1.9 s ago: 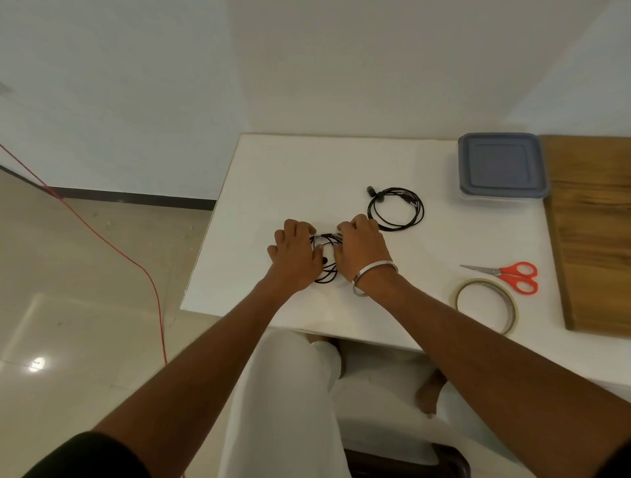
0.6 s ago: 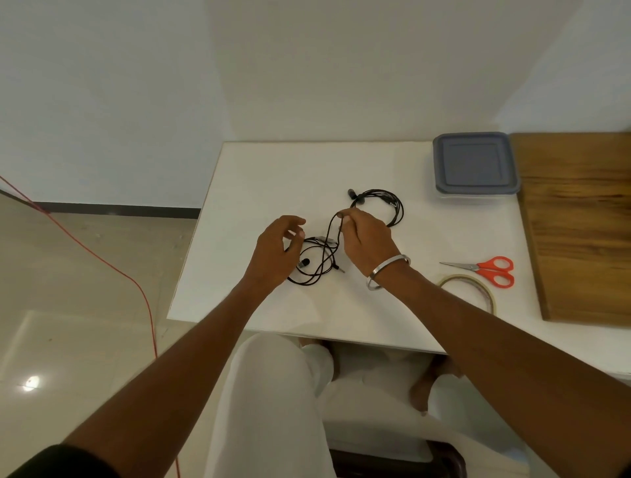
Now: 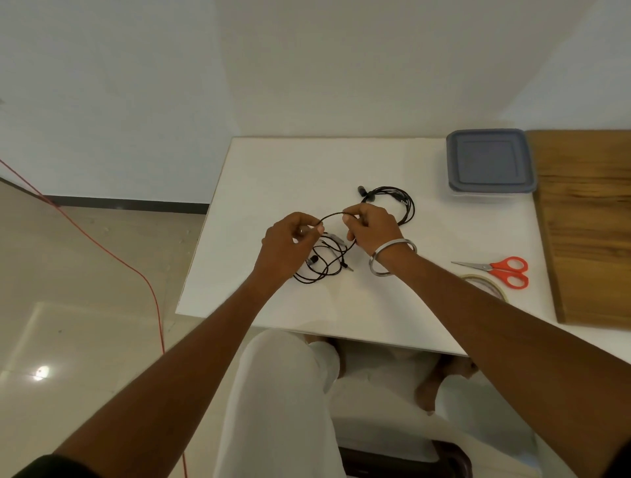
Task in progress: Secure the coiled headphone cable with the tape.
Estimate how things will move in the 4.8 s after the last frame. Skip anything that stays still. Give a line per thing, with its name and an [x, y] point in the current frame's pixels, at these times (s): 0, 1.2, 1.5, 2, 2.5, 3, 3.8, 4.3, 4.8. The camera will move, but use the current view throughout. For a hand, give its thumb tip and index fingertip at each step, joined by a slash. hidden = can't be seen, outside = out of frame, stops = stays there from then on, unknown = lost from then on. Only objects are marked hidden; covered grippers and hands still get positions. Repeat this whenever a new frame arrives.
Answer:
neatly coiled black earphones: [389, 203] [389, 203] [389, 203] [386, 207] [404, 216] [400, 222] stops
roll of clear tape: [480, 293] [480, 293] [480, 293] [480, 293] [480, 293] [494, 311] [519, 308] [515, 306] [530, 319]
left hand: [320, 226]/[318, 226] [292, 236]/[298, 242] [296, 239]/[319, 225] [368, 230]/[375, 210] [403, 247]/[405, 227] [448, 283]/[447, 265] [462, 275]/[477, 239] [447, 265]/[470, 256] [469, 276]/[476, 275]
right hand: [346, 214]/[345, 212] [354, 219]/[352, 208] [386, 219]/[383, 206] [387, 226]/[388, 219] [424, 239]/[417, 228] [482, 287]/[479, 273] [507, 277]/[501, 267] [503, 276]/[499, 264] [501, 280]/[495, 273]

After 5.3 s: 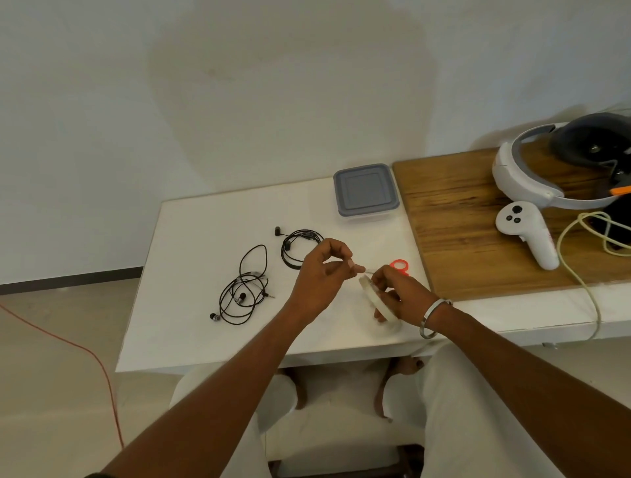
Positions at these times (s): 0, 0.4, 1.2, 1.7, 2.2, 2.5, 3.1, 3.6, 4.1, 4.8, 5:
roll of clear tape: [378, 300] [377, 299] [371, 305] [369, 306] [368, 309] [369, 307] [370, 312] [355, 306] [347, 305] [331, 306] [330, 306]
red-handled scissors: [388, 269] [388, 269] [388, 269] [388, 269] [388, 269] [388, 269] [388, 269] [385, 271] [386, 277] [368, 290] [363, 289]
left hand: [350, 264]/[352, 260] [347, 264]/[357, 254] [353, 272]/[358, 258] [352, 274]/[358, 265] [352, 278]/[360, 273] [353, 275]/[365, 269] [365, 282]/[363, 257] [354, 282]/[357, 264] [352, 278]/[356, 260] [340, 277]/[352, 260] [337, 279]/[353, 261]
right hand: [373, 294]/[369, 283] [370, 302]/[361, 292] [367, 306]/[360, 300] [365, 305]/[360, 300] [364, 306]/[360, 301] [364, 304]/[359, 300] [368, 310]/[364, 312] [398, 272]/[399, 267] [401, 277]/[405, 269] [366, 306]/[379, 310] [362, 303]/[377, 305]

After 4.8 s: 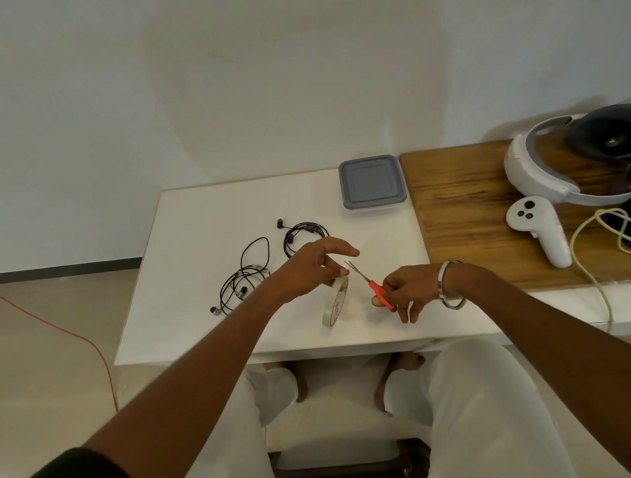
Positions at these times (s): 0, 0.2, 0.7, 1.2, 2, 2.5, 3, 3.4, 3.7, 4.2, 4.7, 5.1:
roll of clear tape: [335, 303] [335, 303] [334, 303] [356, 296] [378, 309] [383, 305] [371, 308] stops
red-handled scissors: [375, 287] [370, 286] [383, 268] [402, 267] [408, 264] stops
left hand: [345, 273]/[358, 255] [342, 274]/[359, 256] [345, 274]/[357, 248] [357, 269]/[360, 238] [362, 281]/[358, 258] [361, 279]/[355, 256] [358, 277]/[358, 253] [363, 277]/[353, 253] [364, 276]/[338, 246] [339, 260]/[341, 237] [327, 266]/[338, 246] [322, 270]/[338, 260]
right hand: [372, 303]/[384, 307] [368, 300]/[383, 302] [382, 280]/[399, 284] [395, 267]/[401, 261] [381, 286]/[387, 290] [374, 264]/[380, 262] [371, 279]/[367, 273] [367, 285]/[367, 263] [368, 286]/[367, 262] [356, 257]/[360, 245] [335, 233]/[334, 239] [337, 234]/[335, 238]

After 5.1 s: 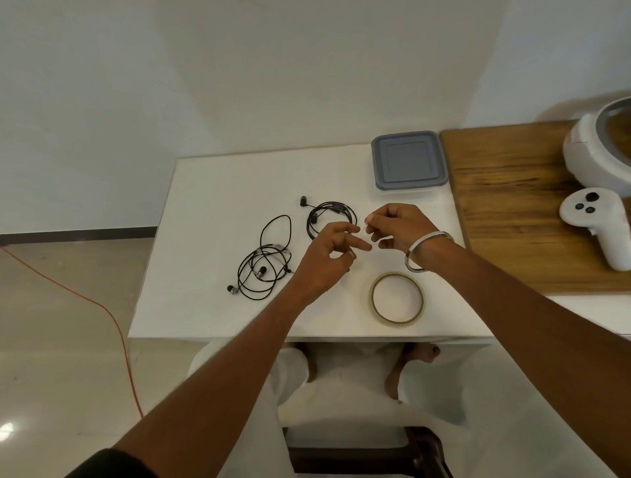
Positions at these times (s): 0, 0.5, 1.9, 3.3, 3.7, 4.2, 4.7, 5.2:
neatly coiled black earphones: [330, 218] [333, 222] [335, 232] [343, 256] [347, 261] [342, 260] [338, 264] [341, 267]
small strip of clear tape: [367, 228] [368, 230] [356, 218] [367, 215] [352, 225] [347, 238] stops
left hand: [350, 255]/[368, 246] [335, 246]/[329, 228] [328, 210]/[327, 212] [338, 231]/[348, 247] [345, 235]/[351, 250] [340, 234]/[347, 249] [340, 234]/[343, 250] [341, 235]/[340, 249]
right hand: [368, 218]/[365, 222] [373, 218]/[370, 222] [358, 210]/[356, 207] [371, 205]/[367, 207] [356, 215]/[354, 218] [351, 236]/[349, 234] [345, 244]/[345, 243] [345, 247]/[351, 232]

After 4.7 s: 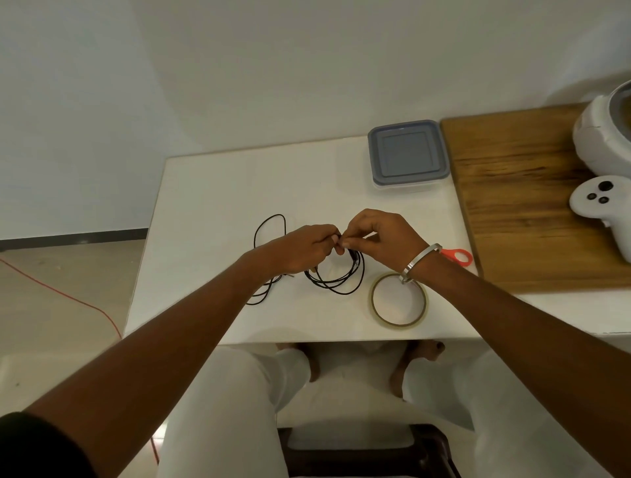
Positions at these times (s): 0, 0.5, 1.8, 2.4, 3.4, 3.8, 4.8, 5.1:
small strip of clear tape: [341, 240] [344, 240] [350, 240] [343, 240] [341, 239] [344, 240] [338, 247] [328, 248]
left hand: [336, 234]/[340, 251] [337, 235]/[336, 249] [348, 231]/[344, 250] [343, 229]/[348, 256] [338, 226]/[330, 222] [341, 228]/[335, 225] [327, 237]/[324, 240] [318, 221]/[321, 223]
right hand: [342, 244]/[342, 243] [341, 248]/[348, 231] [347, 243]/[357, 220] [342, 247]/[346, 233] [343, 244]/[339, 237] [347, 245]/[344, 244] [340, 246]/[342, 240] [353, 225]/[351, 224]

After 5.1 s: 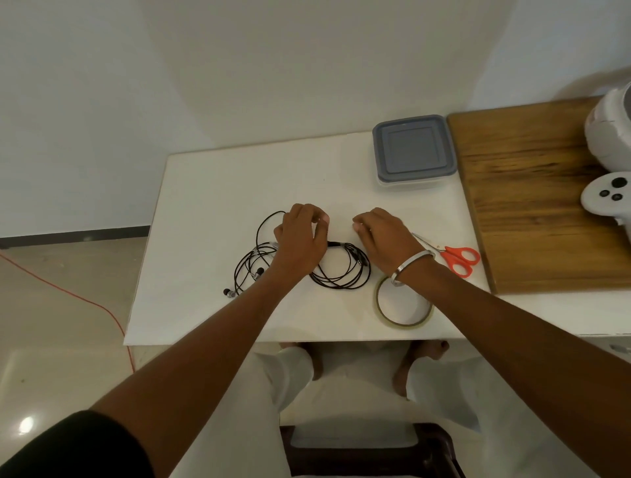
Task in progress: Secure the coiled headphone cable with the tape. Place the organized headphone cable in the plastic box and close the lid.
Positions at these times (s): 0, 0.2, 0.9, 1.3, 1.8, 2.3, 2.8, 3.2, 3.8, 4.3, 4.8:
loosely coiled black earphones with silver earbuds: [256, 264] [256, 264] [256, 264] [256, 264] [256, 264] [256, 264] [256, 264] [256, 264] [256, 264] [256, 264] [261, 278]
gray square lid: [414, 148] [414, 148] [410, 150] [382, 184] [353, 198] [350, 199] [412, 165] [417, 189] [399, 189] stops
clear plastic box: [414, 174] [414, 174] [408, 177] [383, 211] [352, 212] [349, 212] [341, 203] [332, 199] stops
left hand: [322, 218]/[325, 220] [327, 199]/[336, 195] [365, 185]/[366, 171] [351, 226]/[343, 208] [323, 244]/[317, 227] [323, 244]/[320, 230] [306, 241]/[308, 226] [303, 243]/[302, 226] [259, 239]/[262, 209] [265, 237]/[259, 201] [255, 259]/[259, 248]
right hand: [358, 222]/[356, 221] [408, 190]/[401, 189] [438, 168]/[441, 157] [409, 202]/[413, 189] [326, 235]/[333, 220] [332, 237]/[336, 221] [448, 139]/[446, 140] [461, 193]/[458, 193] [439, 208]/[447, 206] [394, 191]/[387, 163] [313, 240]/[291, 229]

